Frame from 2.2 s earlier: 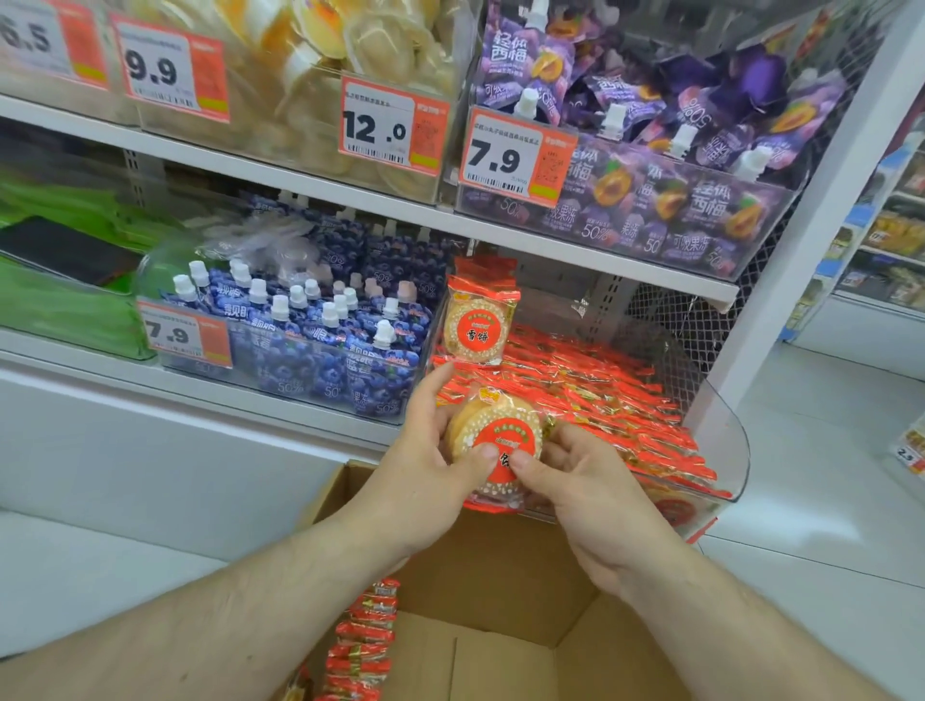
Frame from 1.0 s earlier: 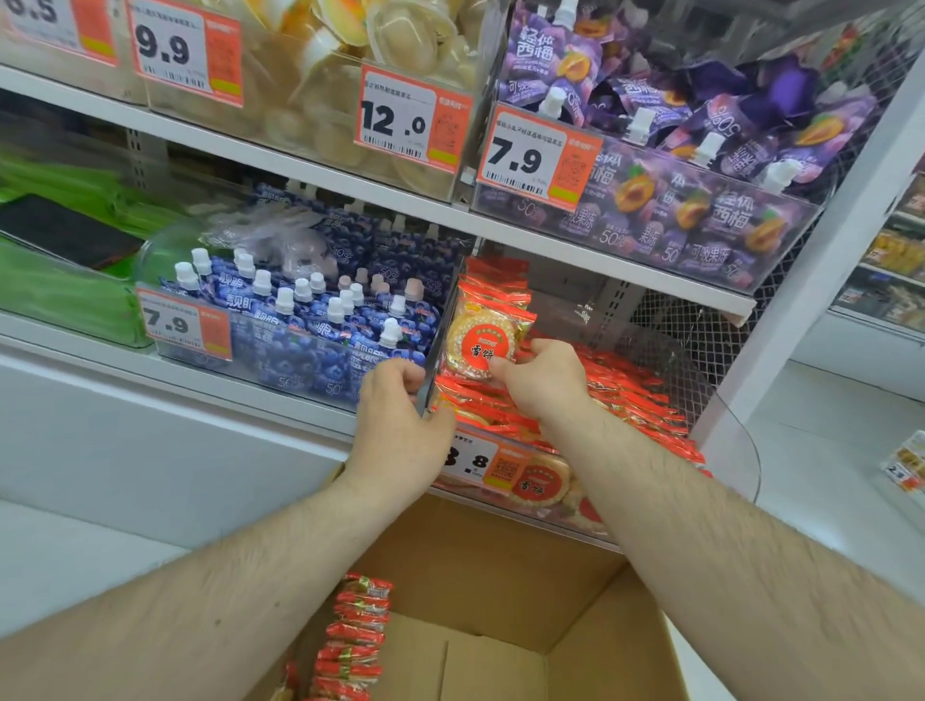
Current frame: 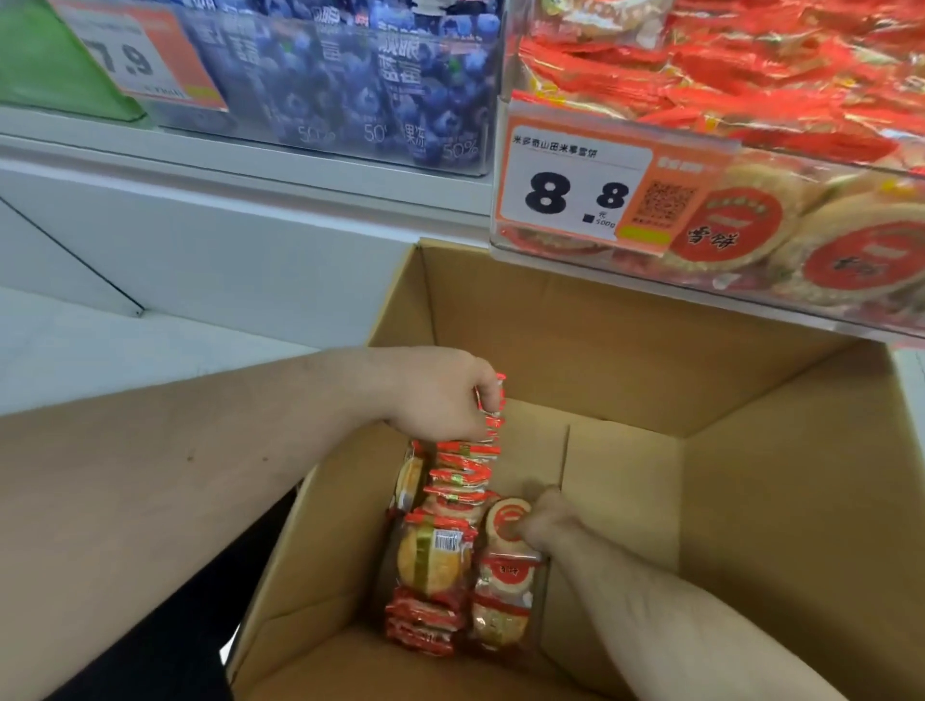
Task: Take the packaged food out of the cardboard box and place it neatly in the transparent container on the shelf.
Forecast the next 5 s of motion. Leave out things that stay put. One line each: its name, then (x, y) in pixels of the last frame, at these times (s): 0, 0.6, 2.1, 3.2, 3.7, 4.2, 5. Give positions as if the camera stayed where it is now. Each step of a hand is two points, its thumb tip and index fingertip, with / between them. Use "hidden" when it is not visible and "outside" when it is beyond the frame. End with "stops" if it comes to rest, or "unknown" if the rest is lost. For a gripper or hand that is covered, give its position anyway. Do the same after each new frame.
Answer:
red rice cracker packet: (509, 523) (480, 439) (528, 407) hidden hidden hidden hidden
red rice cracker packet: (506, 574) (506, 574) (613, 373) outside outside stops
red rice cracker packet: (500, 624) (500, 624) (500, 624) (500, 624) (500, 624) (500, 624) (503, 440)
left hand: (488, 426)/(499, 411) (498, 458)/(533, 341) (582, 206)/(634, 259) (561, 120)/outside (542, 346)/(530, 319) (500, 474)/(499, 457) (495, 382)/(474, 422)
right hand: (492, 530)/(519, 501) (513, 431)/(462, 399) (626, 368)/(632, 324) outside/(655, 29) (707, 109)/(747, 34) (537, 594)/(541, 582) (549, 466)/(547, 450)

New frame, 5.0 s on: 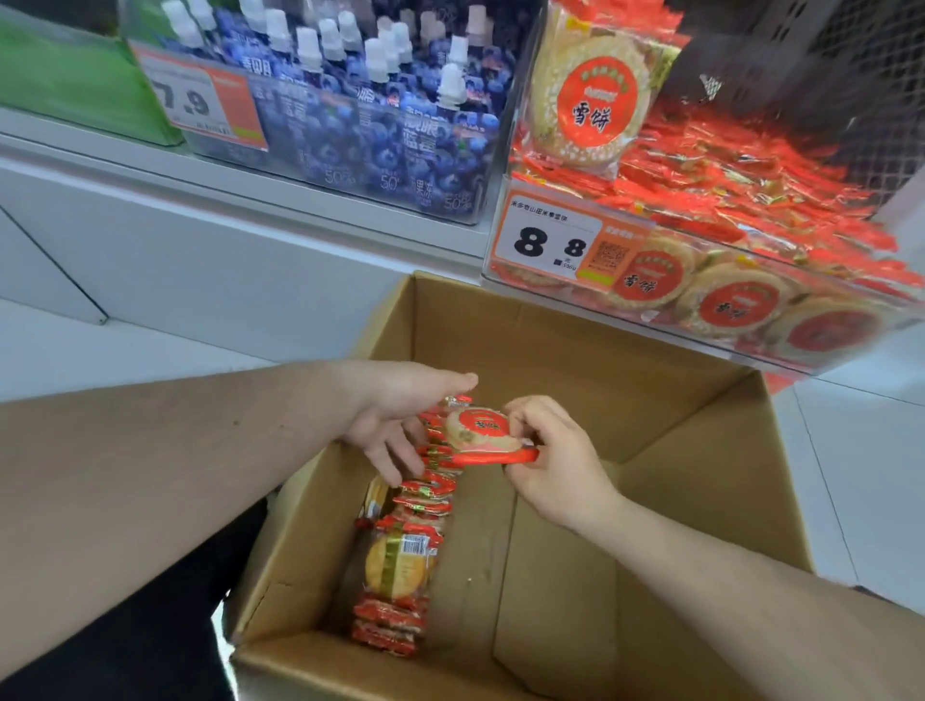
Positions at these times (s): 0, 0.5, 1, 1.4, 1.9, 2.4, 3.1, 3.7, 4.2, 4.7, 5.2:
red rice cracker packet: (484, 432) (435, 387) (441, 360) (531, 360) (613, 269) hidden hidden hidden hidden hidden hidden
red rice cracker packet: hidden hidden (465, 484) (701, 400) (738, 243) (828, 14) (686, 23) stops
left hand: (478, 387)/(455, 425) (418, 389)/(450, 341) (411, 365)/(458, 311) (493, 369)/(558, 295) (639, 294)/(634, 191) (654, 80)/outside (545, 122)/(558, 18) (545, 116)/(536, 10) (506, 284)/(506, 273) (439, 369)/(458, 371) (437, 377)/(453, 372)
right hand: (516, 462)/(518, 443) (413, 530)/(415, 509) (503, 490)/(500, 489) (698, 445)/(712, 466) (713, 367)/(702, 369) (722, 145)/(724, 108) (696, 69)/(701, 67) (699, 78)/(703, 84) (565, 214)/(565, 229) (417, 498)/(429, 489) (450, 479)/(447, 471)

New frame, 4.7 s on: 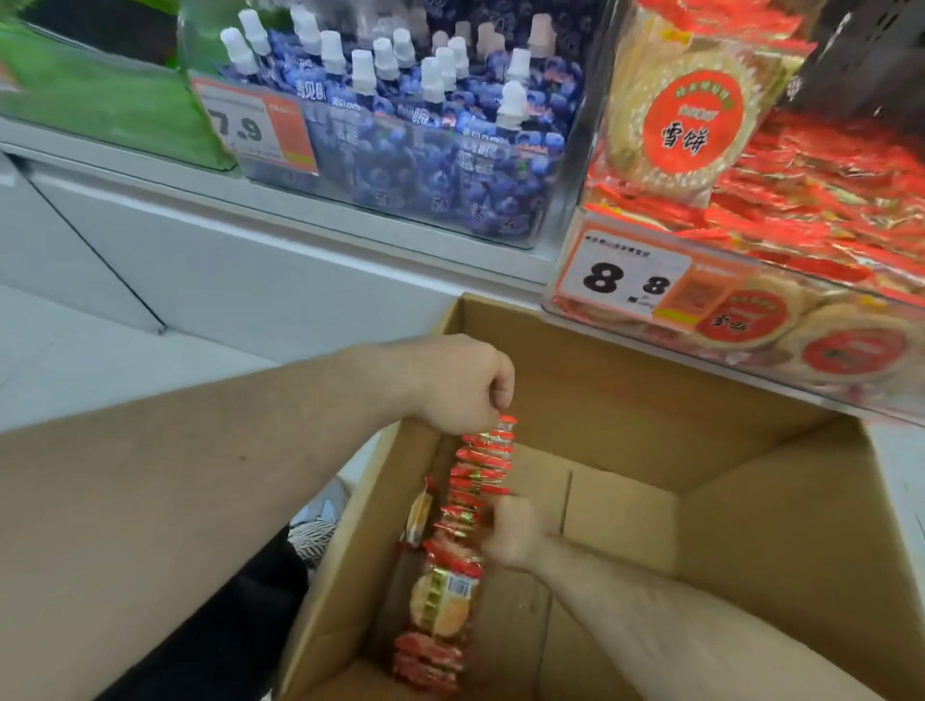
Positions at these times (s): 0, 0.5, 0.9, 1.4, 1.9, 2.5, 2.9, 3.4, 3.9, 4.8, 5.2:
red rice cracker packet: hidden (474, 509) (500, 438) (489, 424) (533, 376) (647, 356) (690, 309) (712, 273) hidden hidden hidden
red rice cracker packet: (444, 598) (444, 598) (444, 598) (462, 584) (642, 571) outside (839, 328) (858, 293) (906, 33) (800, 57) (800, 57)
left hand: (494, 404)/(514, 406) (492, 413)/(509, 407) (495, 447)/(516, 402) (490, 432)/(511, 395) (513, 383)/(549, 371) (598, 367)/(680, 240) (672, 381)/(708, 249) (736, 332)/(761, 206) (638, 136)/(647, 35) (635, 163)/(624, 86) (573, 385)/(562, 355)
right hand: (462, 526)/(474, 515) (500, 513)/(497, 504) (538, 432)/(518, 442) (481, 589)/(481, 593) (663, 553)/(647, 528) outside/(883, 386) (798, 350)/(792, 347) (795, 316)/(789, 298) (886, 69)/(908, 46) (805, 92)/(816, 92) (730, 271)/(702, 270)

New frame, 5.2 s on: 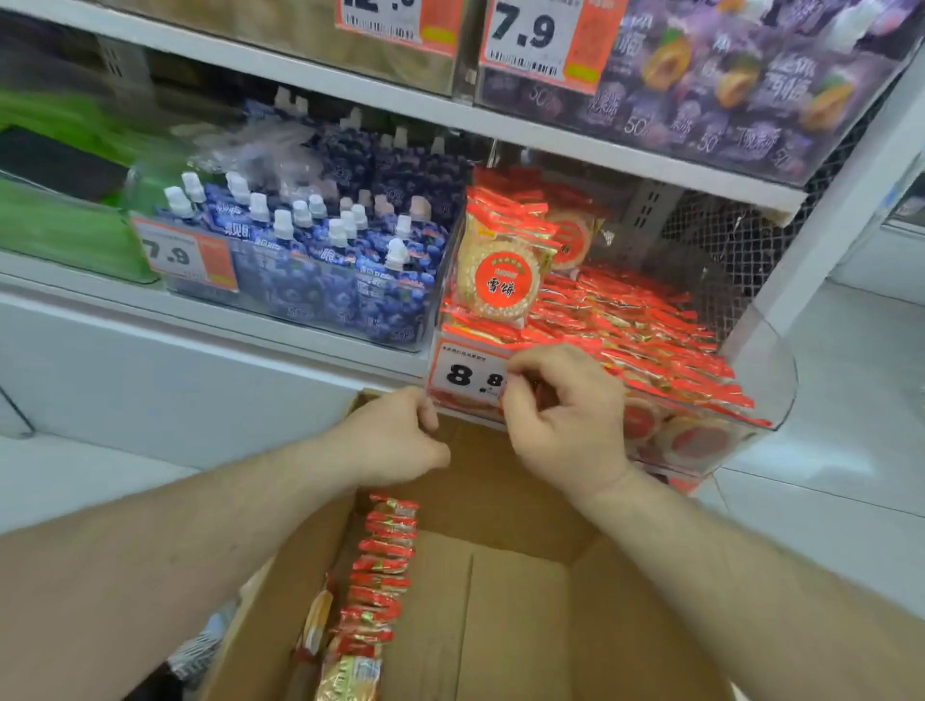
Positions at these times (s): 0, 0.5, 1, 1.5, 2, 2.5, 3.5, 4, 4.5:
red rice cracker packet: hidden hidden (418, 576) (389, 485) (392, 490) (401, 481) (388, 429) (482, 445) (484, 423)
red rice cracker packet: (350, 676) (350, 676) (350, 676) (350, 676) (342, 686) (407, 664) (492, 511) (563, 445) (526, 428)
left hand: (443, 454)/(434, 431) (407, 495)/(407, 486) (413, 480)/(398, 485) (378, 484)/(395, 442) (377, 504)/(404, 450) (382, 491)/(423, 419) (378, 451)/(396, 380) (468, 484)/(501, 384) (517, 456)/(530, 353)
right hand: (521, 369)/(508, 368) (395, 622)/(389, 622) (438, 563)/(442, 571) (409, 556)/(419, 510) (332, 687)/(362, 658) (407, 667)/(414, 661) (522, 541)/(511, 516) (593, 490)/(588, 450) (562, 490)/(557, 424)

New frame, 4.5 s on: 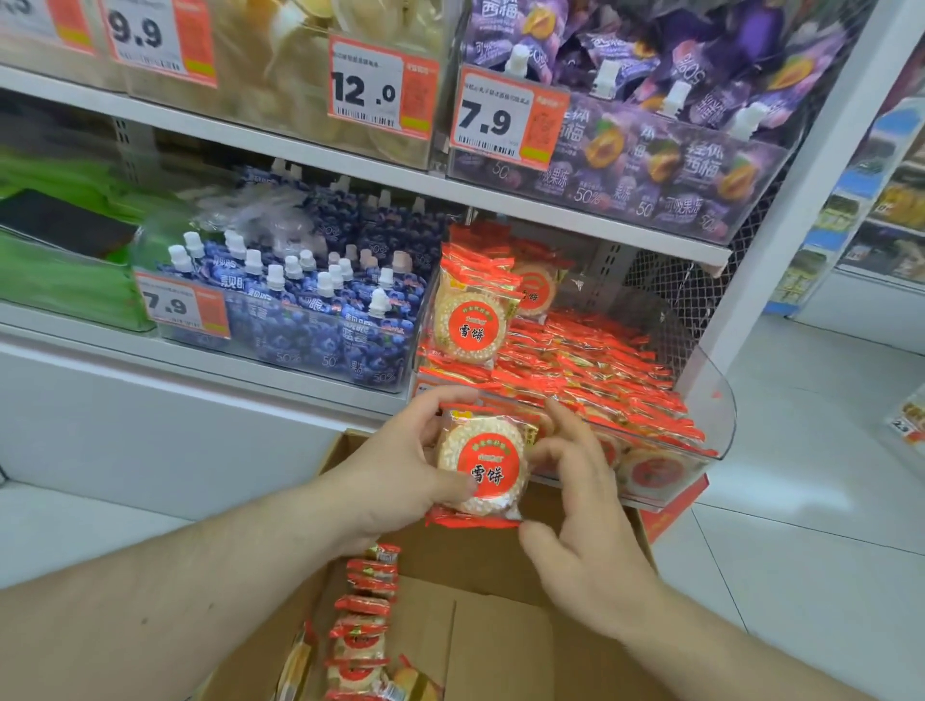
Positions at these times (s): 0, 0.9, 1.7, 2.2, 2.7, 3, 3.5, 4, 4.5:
red rice cracker packet: (486, 465) (547, 298) (531, 303) stops
red rice cracker packet: (416, 684) (416, 684) (416, 684) (416, 684) (424, 651) (388, 571) (323, 519) (329, 511) (370, 494)
red rice cracker packet: hidden hidden hidden (355, 631) (355, 631) (355, 631) (355, 631) (378, 642) (512, 572)
left hand: (481, 492)/(490, 399) (423, 355)/(424, 299) (437, 396)/(435, 388) (370, 573)/(381, 560) (365, 576)/(378, 568) (385, 579)/(390, 523) (328, 539)/(344, 492) (329, 533)/(355, 493) (395, 458)/(394, 456)
right hand: (520, 522)/(514, 462) (557, 297)/(575, 289) (563, 309)/(580, 279) (422, 648)/(427, 632) (433, 659)/(437, 661) (394, 610)/(379, 592) (372, 649)/(368, 661) (397, 657)/(387, 664) (564, 574)/(573, 556)

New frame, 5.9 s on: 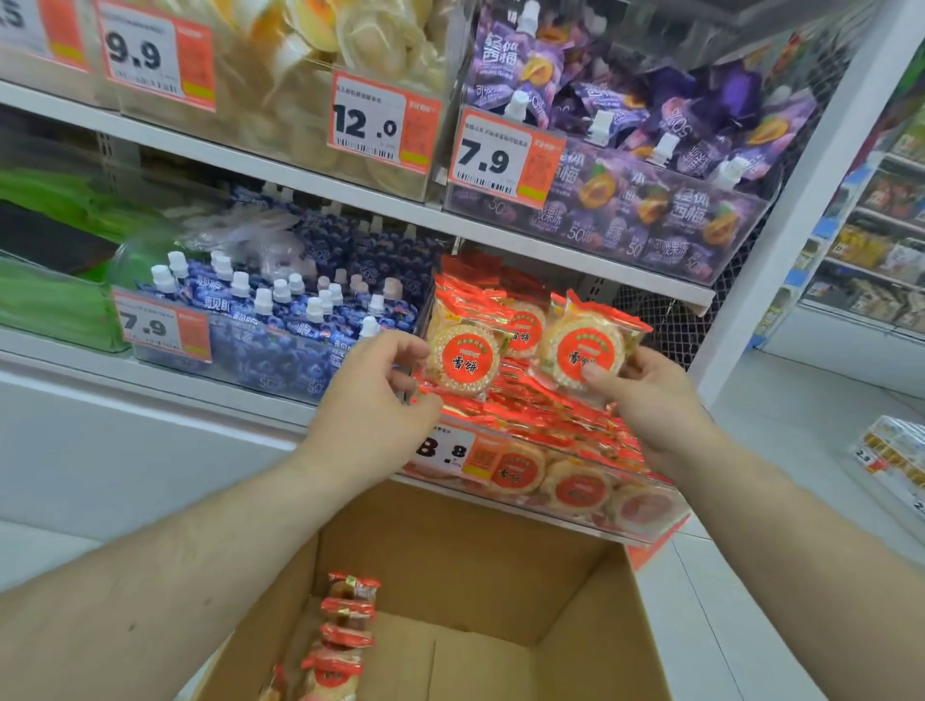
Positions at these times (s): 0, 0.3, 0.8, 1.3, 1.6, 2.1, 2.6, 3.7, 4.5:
red rice cracker packet: (588, 353) (538, 338) (528, 344) stops
red rice cracker packet: outside outside outside outside outside outside (333, 570) (375, 519) (410, 528)
red rice cracker packet: hidden hidden hidden hidden hidden hidden hidden (494, 528) (445, 522)
left hand: (439, 391)/(437, 352) (430, 402)/(426, 347) (428, 410)/(423, 361) (374, 595)/(390, 552) (336, 608)/(353, 578) (344, 586)/(360, 557) (342, 578)/(372, 517) (363, 534)/(405, 465) (439, 551)/(465, 424)
right hand: (580, 369)/(585, 352) (533, 347)/(539, 342) (524, 361)/(550, 355) (412, 575)/(405, 574) outside outside (345, 633)/(325, 608) (552, 562)/(551, 579) (513, 555)/(512, 512)

